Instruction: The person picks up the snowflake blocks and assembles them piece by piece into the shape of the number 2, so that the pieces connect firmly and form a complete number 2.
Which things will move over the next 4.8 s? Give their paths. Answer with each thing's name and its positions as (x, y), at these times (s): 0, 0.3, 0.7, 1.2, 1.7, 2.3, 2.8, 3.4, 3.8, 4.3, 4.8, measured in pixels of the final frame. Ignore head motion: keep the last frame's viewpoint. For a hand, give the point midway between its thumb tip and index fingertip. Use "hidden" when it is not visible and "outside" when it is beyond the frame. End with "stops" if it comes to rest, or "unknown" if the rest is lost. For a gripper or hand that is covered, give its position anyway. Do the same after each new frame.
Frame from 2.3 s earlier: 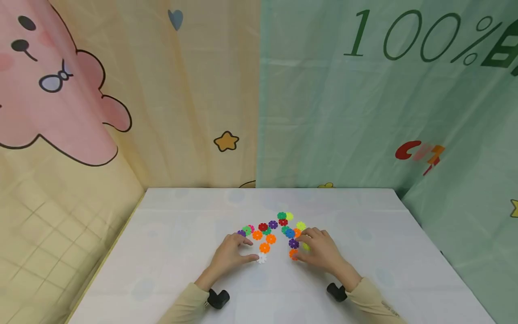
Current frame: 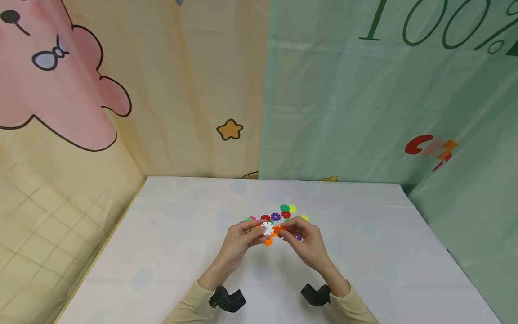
white snowflake block: (267, 229) (268, 231) (269, 233) (269, 233) (266, 228) (256, 225) (254, 224) (254, 224) (253, 223) stops
orange snowflake block: (277, 230) (278, 232) (279, 233) (277, 232) (276, 230) (267, 223) (265, 221) (264, 221) stops
orange snowflake block: (268, 241) (268, 241) (268, 241) (268, 241) (268, 241) (268, 241) (268, 241) (267, 234) (268, 234) (270, 242) (272, 232)
right hand: (280, 233) (280, 235) (281, 238) (280, 240) (279, 233) (266, 239) (266, 244) (265, 235) (266, 240) (269, 246) (271, 232)

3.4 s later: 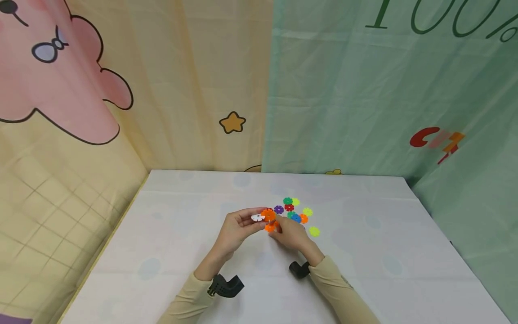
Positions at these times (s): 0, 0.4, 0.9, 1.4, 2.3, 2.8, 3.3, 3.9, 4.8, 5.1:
white snowflake block: (258, 218) (257, 217) (255, 216) (254, 217) (258, 221) (260, 227) (260, 229) (262, 220) (247, 219) (246, 219)
orange snowflake block: (268, 215) (266, 215) (265, 213) (264, 215) (268, 218) (270, 223) (271, 225) (273, 221) (258, 219) (257, 219)
orange snowflake block: (271, 228) (271, 228) (273, 236) (276, 225) (282, 219) (282, 221) (282, 220) (283, 220) (271, 216) (271, 216)
left hand: (264, 219) (263, 218) (261, 216) (262, 216) (267, 223) (270, 227) (271, 229) (273, 222) (268, 221) (267, 221)
right hand: (268, 229) (269, 233) (272, 239) (275, 226) (282, 219) (281, 223) (281, 226) (282, 222) (306, 208) (313, 230)

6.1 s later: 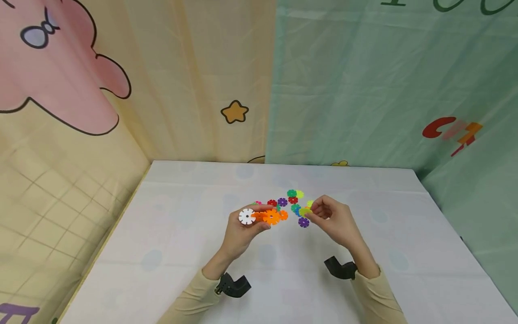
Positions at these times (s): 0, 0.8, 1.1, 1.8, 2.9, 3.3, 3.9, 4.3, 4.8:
white snowflake block: (247, 217) (251, 215) (251, 217) (251, 216) (255, 216) (265, 208) (288, 189) (282, 196) (279, 198)
orange snowflake block: (259, 216) (263, 214) (263, 216) (262, 215) (268, 218) (276, 211) (298, 195) (293, 199) (289, 201)
orange snowflake block: (272, 217) (275, 215) (275, 217) (274, 216) (278, 220) (286, 216) (307, 200) (303, 204) (299, 206)
yellow snowflake block: (305, 212) (284, 220) (284, 223) (283, 223) (286, 231) (293, 226) (312, 212) (310, 213) (307, 215)
left hand: (269, 218) (272, 216) (273, 217) (273, 217) (277, 222) (274, 220) (244, 209) stops
right hand: (309, 216) (286, 227) (283, 230) (283, 231) (282, 229) (288, 225) (309, 209) (304, 210) (302, 211)

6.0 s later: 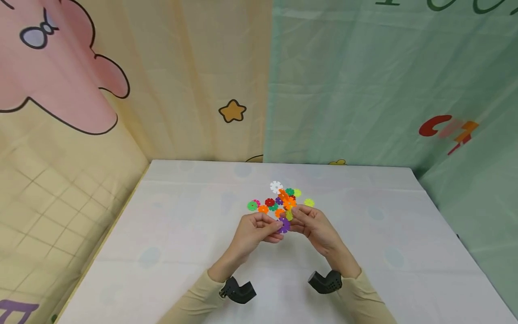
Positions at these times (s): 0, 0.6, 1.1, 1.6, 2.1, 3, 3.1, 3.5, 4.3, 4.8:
white snowflake block: (276, 187) (284, 183) (283, 185) (280, 186) (278, 188) (277, 189) (277, 190) (277, 190) (260, 183) (252, 196)
orange snowflake block: (283, 195) (289, 193) (288, 194) (286, 196) (284, 198) (283, 199) (283, 200) (283, 199) (268, 190) (261, 197)
orange snowflake block: (289, 203) (293, 203) (293, 204) (290, 206) (290, 207) (290, 209) (291, 209) (290, 209) (277, 196) (272, 200)
yellow snowflake block: (289, 215) (289, 215) (287, 216) (286, 217) (286, 219) (288, 220) (288, 220) (287, 220) (279, 206) (279, 209)
right hand: (288, 212) (288, 211) (286, 213) (287, 216) (286, 218) stops

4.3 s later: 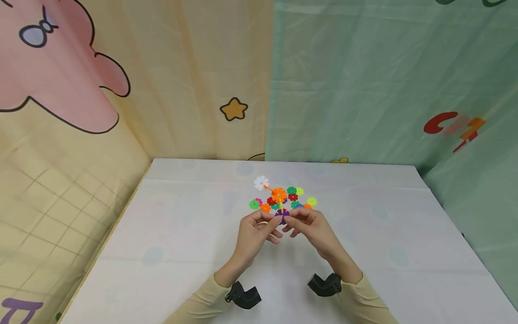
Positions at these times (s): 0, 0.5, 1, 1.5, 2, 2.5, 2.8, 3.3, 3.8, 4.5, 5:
white snowflake block: (261, 183) (253, 195) (254, 217) (251, 217) (250, 213) (250, 212) (251, 213) (248, 208) (252, 208) (257, 206) (257, 206)
orange snowflake block: (270, 189) (263, 197) (263, 212) (262, 213) (261, 211) (260, 209) (261, 210) (260, 207) (263, 206) (268, 204) (267, 203)
orange snowflake block: (279, 195) (274, 199) (273, 209) (272, 210) (271, 210) (271, 208) (272, 208) (270, 206) (273, 204) (277, 203) (277, 202)
purple snowflake block: (282, 216) (286, 218) (294, 220) (294, 219) (293, 218) (293, 218) (293, 219) (290, 219) (292, 216) (298, 214) (296, 213)
left hand: (279, 220) (277, 219) (278, 219) (279, 218) (278, 218) (277, 216) (277, 216) (275, 215) (271, 213) (247, 203) (248, 204)
right hand: (283, 221) (286, 218) (291, 220) (294, 222) (294, 222) (293, 222) (292, 221) (290, 222) (292, 219) (297, 215) (296, 215)

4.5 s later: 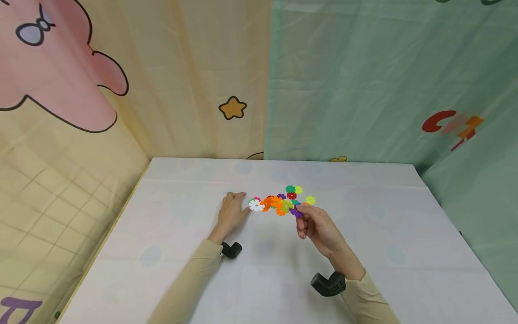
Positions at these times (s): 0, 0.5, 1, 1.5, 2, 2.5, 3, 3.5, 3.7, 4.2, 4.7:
white snowflake block: (256, 205) (255, 205) (258, 193) (259, 190) (259, 190) (265, 189) (264, 190) (262, 188) (256, 194) (265, 182) (265, 184)
orange snowflake block: (266, 202) (266, 202) (268, 194) (269, 191) (268, 191) (272, 192) (271, 193) (270, 190) (265, 195) (275, 184) (275, 186)
orange snowflake block: (276, 202) (276, 200) (279, 194) (279, 192) (279, 192) (282, 194) (281, 195) (280, 194) (275, 195) (285, 186) (285, 187)
yellow snowflake block: (287, 206) (285, 206) (286, 201) (285, 200) (283, 201) (285, 203) (284, 205) (284, 203) (281, 202) (291, 195) (291, 195)
light green snowflake block: hidden (251, 199) (267, 212) (281, 219) (283, 219) (283, 224) (285, 224) (283, 221) (285, 222) (293, 215) (294, 215)
left hand: (245, 202) (247, 203) (264, 217) (277, 225) (281, 228) (281, 232) (283, 234) (284, 230) (286, 231) (262, 212) (267, 208)

